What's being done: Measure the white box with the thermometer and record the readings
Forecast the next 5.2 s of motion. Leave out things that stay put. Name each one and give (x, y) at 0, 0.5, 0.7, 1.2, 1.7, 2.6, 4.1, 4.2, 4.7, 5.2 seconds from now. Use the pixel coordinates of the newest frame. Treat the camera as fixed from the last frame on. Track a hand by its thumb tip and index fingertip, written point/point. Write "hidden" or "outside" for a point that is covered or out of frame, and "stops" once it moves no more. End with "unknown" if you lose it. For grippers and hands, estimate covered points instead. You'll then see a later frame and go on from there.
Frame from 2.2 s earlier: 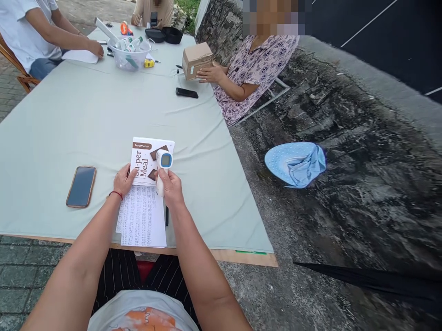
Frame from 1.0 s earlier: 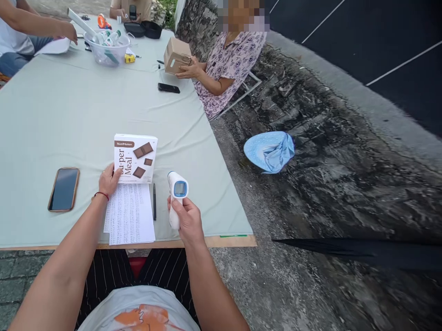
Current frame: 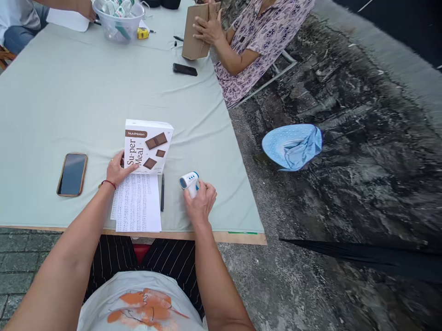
white Super Meal box: (147, 148) (153, 154) (157, 153) (155, 153) (156, 153) (155, 152) (155, 153) (155, 153) (155, 152) (147, 148)
black pen: (162, 192) (164, 199) (162, 205) (169, 207) (165, 203) (167, 204) (171, 204) (171, 204) (174, 208) (165, 193)
right hand: (184, 189)/(192, 182) (171, 193)/(165, 185) (169, 200)/(169, 190) (159, 200)/(158, 198) (155, 198)/(156, 200) (156, 198)/(157, 200) (158, 197)/(159, 200) (158, 197)/(159, 200) (162, 196)/(161, 196) (182, 187)/(180, 178)

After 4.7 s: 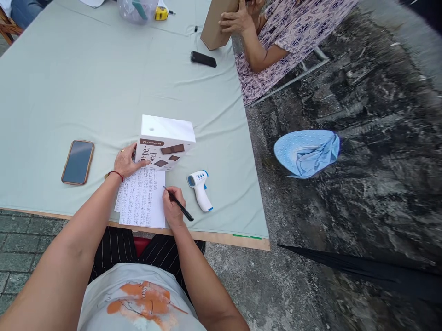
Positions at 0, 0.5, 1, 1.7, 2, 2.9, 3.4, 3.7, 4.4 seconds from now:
white Super Meal box: (164, 144) (156, 140) (154, 141) (154, 141) (153, 140) (151, 139) (154, 140) (156, 141) (163, 145)
white and blue infrared thermometer: (200, 188) (201, 183) (184, 166) (170, 148) (170, 148) (208, 188) (196, 179) (199, 185) (199, 185)
black pen: (179, 204) (171, 188) (171, 188) (171, 188) (171, 188) (171, 188) (171, 188) (171, 188) (185, 206)
left hand: (150, 161)/(141, 147) (140, 149)/(136, 144) (139, 149)/(136, 145) (139, 149)/(137, 146) (139, 149)/(137, 146) (138, 148)/(135, 144) (144, 155)/(137, 145) (145, 155)/(138, 145) (149, 163)/(141, 146)
right hand: (167, 191)/(166, 191) (188, 183)/(187, 174) (175, 172)/(174, 170) (162, 153)/(166, 147) (162, 153)/(165, 147) (195, 193)/(191, 187) (191, 185)/(198, 177) (170, 182)/(171, 176) (174, 193)/(167, 190)

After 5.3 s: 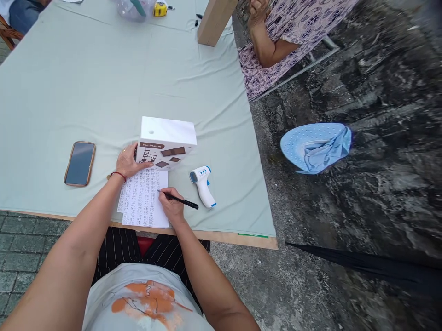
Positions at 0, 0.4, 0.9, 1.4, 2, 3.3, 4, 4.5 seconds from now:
white Super Meal box: (165, 144) (165, 144) (165, 144) (165, 144) (165, 144) (163, 140) (157, 141) (156, 139)
white and blue infrared thermometer: (202, 185) (202, 185) (202, 185) (202, 185) (202, 185) (202, 185) (199, 178) (165, 168)
black pen: (180, 200) (178, 200) (179, 199) (179, 199) (180, 200) (178, 196) (171, 190) (171, 190)
left hand: (152, 164)/(142, 146) (153, 164)/(142, 146) (152, 164)/(143, 145) (152, 164)/(143, 146) (153, 164)/(143, 146) (148, 154)/(141, 145) (141, 149)/(138, 144) (138, 148)/(138, 144)
right hand: (162, 193)/(161, 194) (162, 193)/(161, 194) (162, 193)/(161, 194) (163, 193)/(162, 195) (163, 193)/(163, 194) (180, 187)/(173, 178) (194, 186)/(202, 180) (160, 173)/(156, 175)

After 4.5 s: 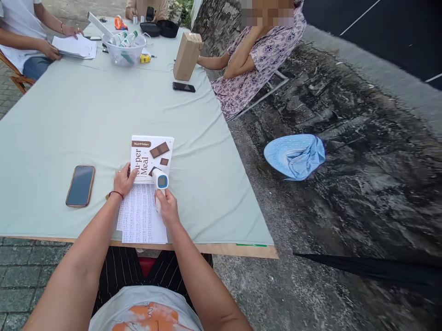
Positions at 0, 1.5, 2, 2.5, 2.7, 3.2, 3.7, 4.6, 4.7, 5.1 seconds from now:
white Super Meal box: (151, 160) (151, 160) (154, 161) (157, 164) stops
white and blue infrared thermometer: (160, 186) (185, 201) (193, 193) (196, 198) stops
black pen: (169, 206) (169, 206) (169, 206) (173, 200) (182, 214) stops
left hand: (136, 169)/(135, 165) (139, 171)/(136, 165) (143, 175)/(135, 161) (146, 182)/(136, 162) stops
right hand: (157, 190)/(154, 192) (178, 207)/(176, 208) (189, 198)/(197, 193) (174, 204)/(170, 194) (180, 207)/(175, 197) (168, 208)/(164, 206) (163, 210)/(164, 213) stops

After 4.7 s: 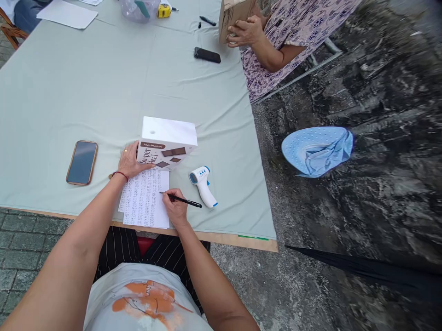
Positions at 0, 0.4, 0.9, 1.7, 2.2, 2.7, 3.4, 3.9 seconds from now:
white Super Meal box: (166, 144) (166, 144) (166, 144) (166, 145) (166, 145) (161, 143) (154, 141) (155, 141)
white and blue infrared thermometer: (203, 185) (203, 185) (203, 185) (203, 185) (203, 185) (198, 178) (170, 142) (170, 143)
black pen: (182, 200) (182, 200) (182, 200) (184, 199) (186, 204) (174, 196) stops
right hand: (164, 194)/(166, 196) (165, 194)/(166, 196) (165, 194)/(166, 196) (167, 194)/(168, 196) (173, 192)/(171, 192) (189, 185)/(193, 175) (163, 142)/(161, 150) (162, 144)/(160, 152)

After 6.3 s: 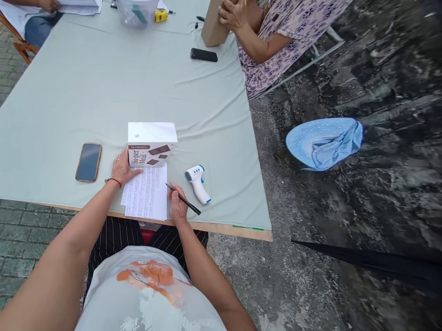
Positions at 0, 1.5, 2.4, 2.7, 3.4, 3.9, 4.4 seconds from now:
left hand: (141, 170)/(132, 150) (151, 190)/(133, 167) stops

